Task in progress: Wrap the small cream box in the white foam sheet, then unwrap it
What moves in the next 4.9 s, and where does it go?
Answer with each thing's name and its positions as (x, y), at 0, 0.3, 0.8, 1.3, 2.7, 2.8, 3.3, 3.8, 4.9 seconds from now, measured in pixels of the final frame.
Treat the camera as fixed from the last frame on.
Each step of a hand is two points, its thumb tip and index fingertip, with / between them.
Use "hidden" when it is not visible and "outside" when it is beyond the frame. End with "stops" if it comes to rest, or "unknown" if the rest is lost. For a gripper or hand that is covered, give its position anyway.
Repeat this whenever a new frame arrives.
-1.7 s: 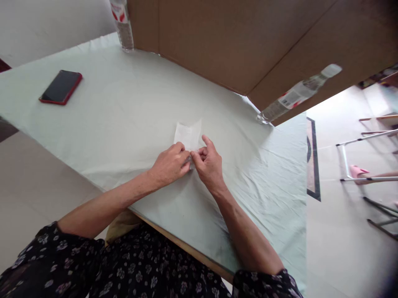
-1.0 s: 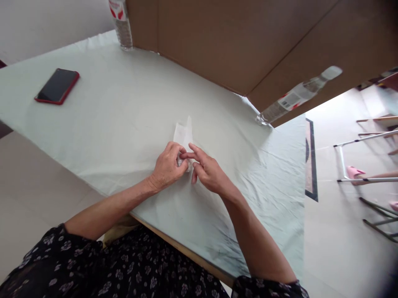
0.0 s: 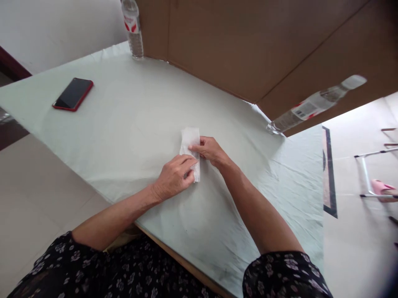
small cream box: (192, 170) (192, 171) (192, 176) (190, 167) (188, 172) (187, 170) (186, 165) (187, 165) (186, 159)
white foam sheet: (190, 151) (194, 157) (192, 176) (192, 164) (188, 169) (187, 169) (186, 165) (187, 165) (186, 159)
left hand: (189, 169)/(199, 164) (188, 169)/(192, 160) (188, 172)/(191, 163) (183, 174)/(190, 155) (187, 168)/(188, 162) (186, 166)/(188, 163) (183, 160)/(185, 156) (183, 159)/(184, 155) (178, 167)/(180, 143)
right hand: (187, 147)/(192, 147) (192, 145)/(191, 145) (194, 182)/(188, 171) (195, 159)/(190, 158) (192, 154)/(191, 156) (190, 159)/(188, 160) (194, 170)/(189, 163) (184, 173)/(189, 148) (184, 170)/(189, 146)

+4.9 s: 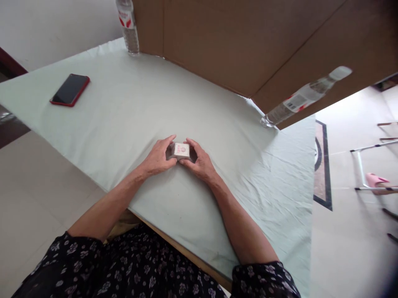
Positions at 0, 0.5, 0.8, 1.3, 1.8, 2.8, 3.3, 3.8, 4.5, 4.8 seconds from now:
small cream box: (182, 151) (181, 149) (181, 150) (180, 150) (179, 148) (182, 156) (179, 159) stops
white foam sheet: (182, 151) (180, 150) (180, 151) (180, 152) (179, 150) (184, 149) (184, 150) (183, 149) (185, 146) (183, 139)
left hand: (174, 159)/(176, 136) (178, 154)/(175, 135) (178, 155)/(176, 135) (178, 155)/(176, 135) (178, 154)/(175, 135) (180, 160)/(180, 134) (180, 149)/(182, 145) (173, 143)/(176, 138) (171, 147)/(170, 151) (156, 137)/(155, 141)
right hand: (180, 161)/(185, 138) (181, 148)/(179, 148) (183, 142)/(179, 143) (183, 148)/(180, 149) (182, 146)/(180, 150) (191, 122)/(189, 127) (195, 103)/(192, 109) (194, 139)/(195, 145) (199, 140)/(200, 145) (205, 139)/(208, 146)

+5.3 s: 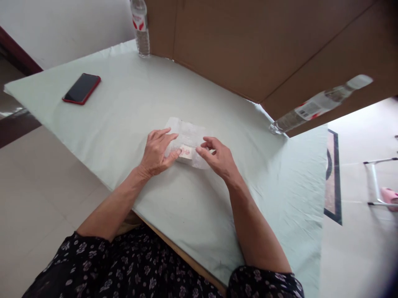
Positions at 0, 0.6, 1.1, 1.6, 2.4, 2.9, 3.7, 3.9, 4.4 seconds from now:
small cream box: (186, 153) (186, 153) (220, 150) (233, 154) (234, 154) (185, 157) stops
white foam sheet: (186, 142) (182, 152) (185, 154) (184, 153) (183, 153) (183, 153) (183, 153) (183, 153) (185, 143)
left hand: (178, 150)/(178, 138) (170, 146)/(170, 144) (181, 173)/(182, 144) (182, 173)/(182, 143) (172, 166)/(176, 142) (167, 162)/(176, 141) (168, 160)/(175, 139) (169, 171)/(175, 153) (173, 160)/(174, 161)
right hand: (199, 148)/(202, 141) (196, 179)/(196, 186) (217, 155)/(222, 143) (190, 168)/(193, 148) (230, 157)/(237, 141) (185, 163)/(181, 146) (184, 161)/(184, 140) (187, 183)/(185, 165) (194, 162)/(192, 164)

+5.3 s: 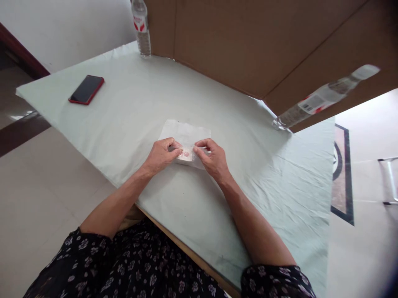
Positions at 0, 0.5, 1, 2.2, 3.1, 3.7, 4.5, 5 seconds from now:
white foam sheet: (185, 142) (186, 140) (184, 140) (194, 145) (193, 142) (186, 139) stops
left hand: (182, 150)/(178, 153) (170, 147)/(169, 149) (168, 151)/(159, 149) (181, 155)/(185, 151) (183, 157)/(185, 156) (183, 158)/(188, 143) (184, 156)/(192, 152) (184, 155)/(191, 152)
right hand: (196, 148)/(197, 148) (183, 158)/(179, 156) (180, 157)/(178, 154) (209, 160)/(211, 150) (197, 151)/(208, 134) (190, 156)/(192, 137) (195, 146)/(192, 132) (185, 136)/(189, 137)

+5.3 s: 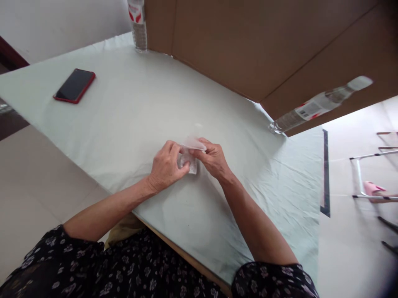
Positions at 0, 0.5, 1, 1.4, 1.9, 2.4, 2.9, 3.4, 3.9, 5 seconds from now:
small cream box: (188, 164) (188, 171) (187, 165) (185, 164) (185, 165) (185, 161) (181, 158) (184, 157) stops
white foam sheet: (191, 151) (188, 169) (188, 159) (187, 156) (187, 157) (185, 159) (180, 159) (183, 157) stops
left hand: (185, 161)/(183, 154) (178, 169)/(186, 161) (184, 163)/(186, 147) (183, 164)/(185, 145) (184, 163)/(188, 151) (181, 156)/(184, 154) (179, 150)/(181, 153) (174, 145)/(174, 141) (179, 155)/(177, 141) (180, 163)/(183, 141)
right hand: (189, 149)/(189, 154) (188, 177)/(182, 162) (191, 152)/(192, 160) (188, 164)/(187, 146) (190, 136)/(190, 135) (191, 144)/(190, 148) (186, 154)/(183, 157) (201, 149)/(198, 136) (182, 168)/(188, 138) (182, 166)/(188, 141)

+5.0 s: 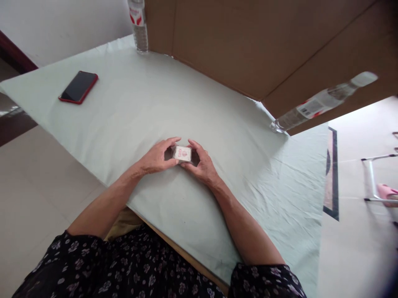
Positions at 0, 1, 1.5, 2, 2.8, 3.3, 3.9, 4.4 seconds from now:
small cream box: (183, 155) (183, 154) (183, 154) (184, 156) (186, 160) (186, 161) (182, 173) (182, 169)
left hand: (177, 161)/(181, 140) (177, 156)/(177, 137) (178, 157)/(180, 139) (179, 159)/(180, 139) (181, 163)/(184, 134) (183, 168)/(186, 134) (184, 158)/(182, 148) (184, 157)/(187, 145)
right hand: (180, 164)/(186, 139) (188, 156)/(188, 149) (187, 152)/(185, 150) (192, 145)/(188, 148) (196, 128)/(192, 134) (197, 119)/(195, 126) (199, 112)/(197, 120) (213, 119)/(211, 124)

